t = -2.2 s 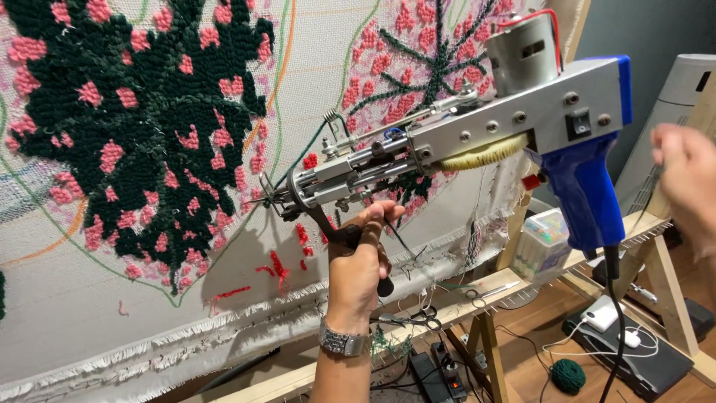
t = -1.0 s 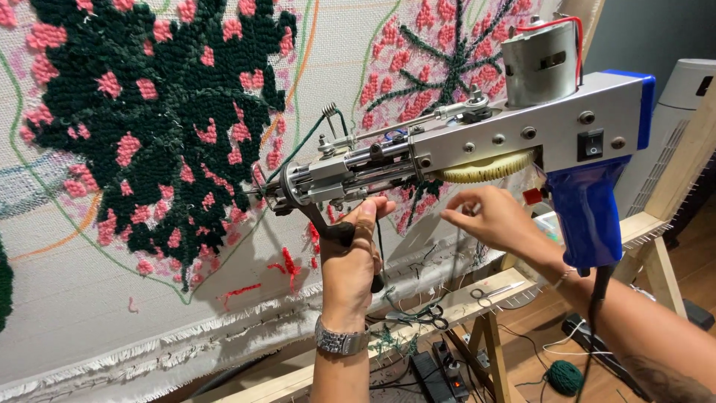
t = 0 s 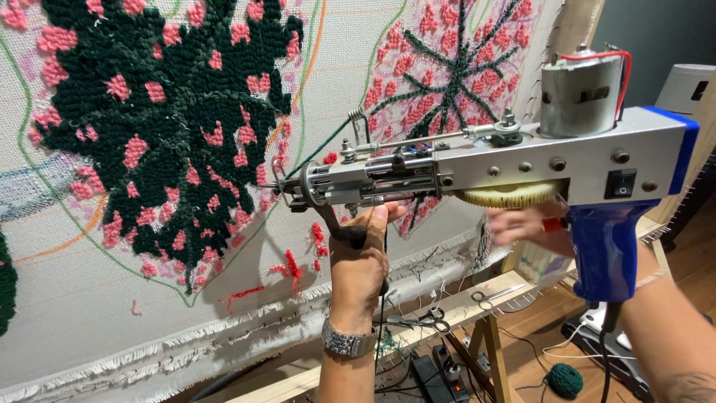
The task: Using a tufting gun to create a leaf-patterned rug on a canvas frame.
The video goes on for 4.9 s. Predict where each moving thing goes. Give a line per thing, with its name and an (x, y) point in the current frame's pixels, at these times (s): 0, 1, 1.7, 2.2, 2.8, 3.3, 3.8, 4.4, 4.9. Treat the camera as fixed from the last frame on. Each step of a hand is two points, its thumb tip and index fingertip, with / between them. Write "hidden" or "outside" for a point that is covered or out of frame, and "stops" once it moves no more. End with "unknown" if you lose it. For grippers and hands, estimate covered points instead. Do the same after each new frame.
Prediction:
silver and blue tufting gun: (524, 171) (579, 229) (596, 211) (582, 214) (574, 220) (561, 229) (532, 235) (537, 232) (535, 228)
dark green yarn strand: (384, 269) (454, 285) (470, 260) (470, 260) (467, 252) (448, 255) (443, 253) (444, 250) (459, 248)
left hand: (381, 210)/(398, 207) (449, 240)/(457, 235) (466, 234)/(463, 236) (452, 228)/(447, 252) (452, 235)/(453, 254) (418, 226)/(423, 250) (403, 215)/(392, 226) (403, 210)/(392, 232) (404, 204)/(397, 221)
right hand: (555, 172)/(495, 191) (617, 284)/(595, 284) (640, 285)/(610, 272) (627, 287)/(597, 276) (619, 294)/(591, 282) (579, 300)/(570, 281) (527, 308)/(520, 295) (532, 308)/(526, 288) (532, 305)/(528, 287)

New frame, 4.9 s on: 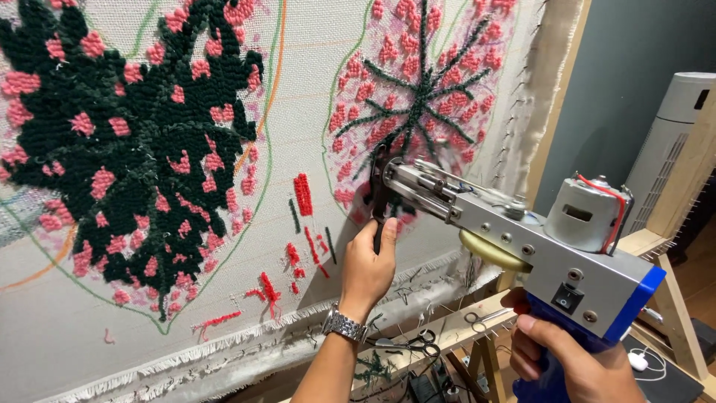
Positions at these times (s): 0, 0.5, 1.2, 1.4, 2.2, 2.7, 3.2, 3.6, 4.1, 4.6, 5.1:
silver and blue tufting gun: (526, 244) (572, 239) (602, 249) (585, 248) (563, 247) (514, 246) (521, 241) (579, 243) (607, 241) (578, 251) (553, 249)
dark green yarn strand: (451, 262) (467, 260) (476, 287) (464, 286) (445, 284) (430, 279) (441, 263) (452, 247) (465, 286) (455, 290) (443, 288)
left hand: (393, 219)/(390, 235) (442, 250)/(444, 219) (483, 266)/(488, 264) (470, 260)/(478, 262) (452, 249)/(458, 255) (431, 239)/(425, 236) (430, 233)/(425, 222) (461, 242)/(473, 242) (482, 259)/(490, 269) (468, 261)/(466, 265) (455, 252)/(457, 256)
right hand: (523, 322)/(521, 302) (603, 329)/(585, 314) (649, 349)/(609, 316) (628, 341)/(603, 304) (583, 327)/(576, 316) (523, 322)/(516, 308) (529, 320)/(522, 295) (611, 338)/(591, 308) (647, 341)/(612, 308) (608, 335)/(596, 318) (576, 329)/(567, 314)

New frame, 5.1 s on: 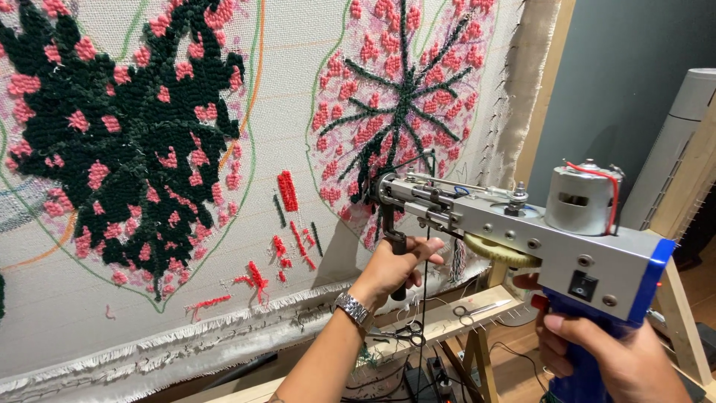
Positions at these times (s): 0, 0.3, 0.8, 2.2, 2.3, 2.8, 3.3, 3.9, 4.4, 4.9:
silver and blue tufting gun: (533, 241) (490, 240) (491, 237) (589, 212) (597, 211) (585, 214) (580, 232) (585, 230) (590, 231) (594, 235)
dark green yarn strand: (425, 278) (411, 270) (403, 266) (476, 243) (490, 243) (474, 246) (459, 266) (458, 272) (458, 274) (467, 276)
left hand: (436, 243)/(441, 247) (419, 235)/(414, 235) (410, 228)/(410, 228) (440, 224)/(427, 223) (409, 208)/(390, 191) (365, 184)/(361, 179) (430, 244)/(418, 218) (472, 239)/(476, 242) (469, 242)/(480, 239) (475, 260)/(482, 261)
right hand: (551, 320)/(547, 306) (496, 320)/(499, 313) (491, 311)/(488, 306) (655, 320)/(598, 297) (664, 324)/(603, 286) (652, 324)/(609, 286) (639, 333)/(598, 295) (639, 322)/(608, 301) (643, 321)/(609, 300) (651, 327)/(610, 302)

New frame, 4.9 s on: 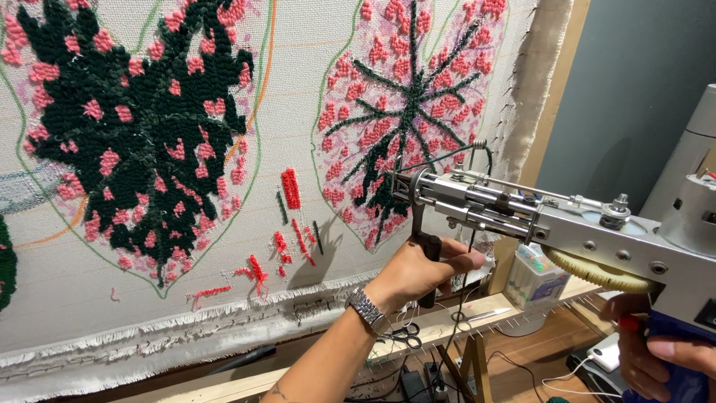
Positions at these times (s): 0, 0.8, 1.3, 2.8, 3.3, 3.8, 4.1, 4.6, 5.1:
silver and blue tufting gun: (595, 244) (579, 242) (560, 239) (554, 234) (601, 242) (612, 229) (603, 231) (605, 229) (594, 232)
dark green yarn strand: (465, 278) (449, 279) (437, 278) (436, 268) (469, 282) (504, 259) (489, 260) stops
left hand: (474, 261)/(481, 263) (459, 246)/(469, 253) (448, 240)/(456, 247) (447, 230)/(457, 226) (488, 253)/(492, 258) (370, 171)/(396, 175) (409, 203)/(423, 212) (393, 177)/(380, 170) (414, 216)/(412, 218)
right hand: (652, 340)/(611, 313) (622, 333)/(601, 328) (585, 323)/(578, 307) (588, 329)/(570, 296) (666, 355)/(616, 323) (671, 349)/(664, 373) (666, 351)/(664, 376) (666, 346)/(664, 374) (650, 342)/(649, 369)

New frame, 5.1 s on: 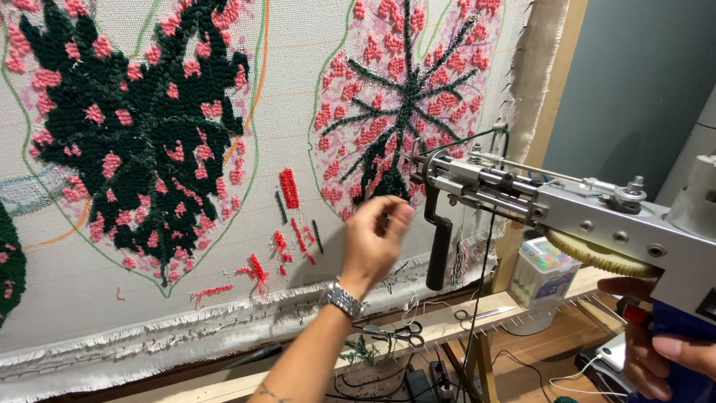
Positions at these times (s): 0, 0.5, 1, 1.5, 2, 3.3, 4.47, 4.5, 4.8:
silver and blue tufting gun: (593, 227) (582, 239) (580, 243) (579, 232) (565, 236) (495, 240) (583, 234) stops
dark green yarn strand: (487, 257) (448, 279) (440, 287) (448, 284) (435, 286) (417, 268) (447, 280) (448, 280) (458, 278)
left hand: (408, 212)/(408, 215) (456, 253)/(464, 240) (448, 255)/(457, 253) (460, 250)/(465, 259) (453, 250)/(450, 264) (422, 228)/(419, 228) (466, 241)/(480, 247) (468, 242)/(481, 248) (464, 245)/(476, 239)
right hand: (650, 338)/(650, 366) (644, 337)/(599, 308) (649, 337)/(603, 312) (651, 337)/(600, 301) (615, 330)/(586, 303) (500, 316)/(497, 294) (651, 347)/(606, 298) (653, 346)/(607, 298) (647, 344)/(614, 328)

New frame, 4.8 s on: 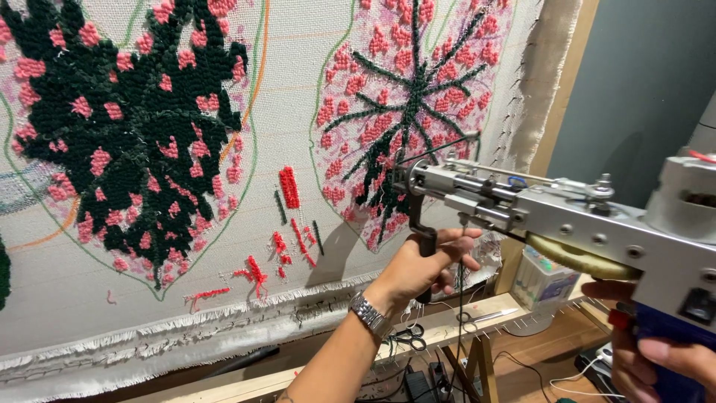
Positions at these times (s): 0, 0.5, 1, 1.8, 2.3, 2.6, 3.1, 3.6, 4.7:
silver and blue tufting gun: (588, 234) (563, 234) (532, 234) (512, 228) (578, 233) (597, 237) (608, 239) (602, 239) (584, 238)
dark green yarn strand: (461, 278) (444, 279) (434, 269) (445, 255) (469, 272) (484, 277) (485, 286) (476, 286) (455, 284)
left hand: (468, 244)/(479, 238) (452, 244)/(464, 249) (441, 226)/(446, 229) (430, 215)/(430, 210) (466, 239)/(477, 238) (489, 253)/(491, 255) (495, 263)/(500, 253) (489, 254)/(493, 252) (474, 263)/(469, 264)
right hand: (647, 343)/(613, 327) (606, 328)/(578, 296) (548, 324)/(542, 295) (519, 306)/(517, 282) (630, 334)/(594, 295) (650, 346)/(613, 297) (679, 351)/(639, 351) (671, 341)/(622, 321) (634, 339)/(597, 305)

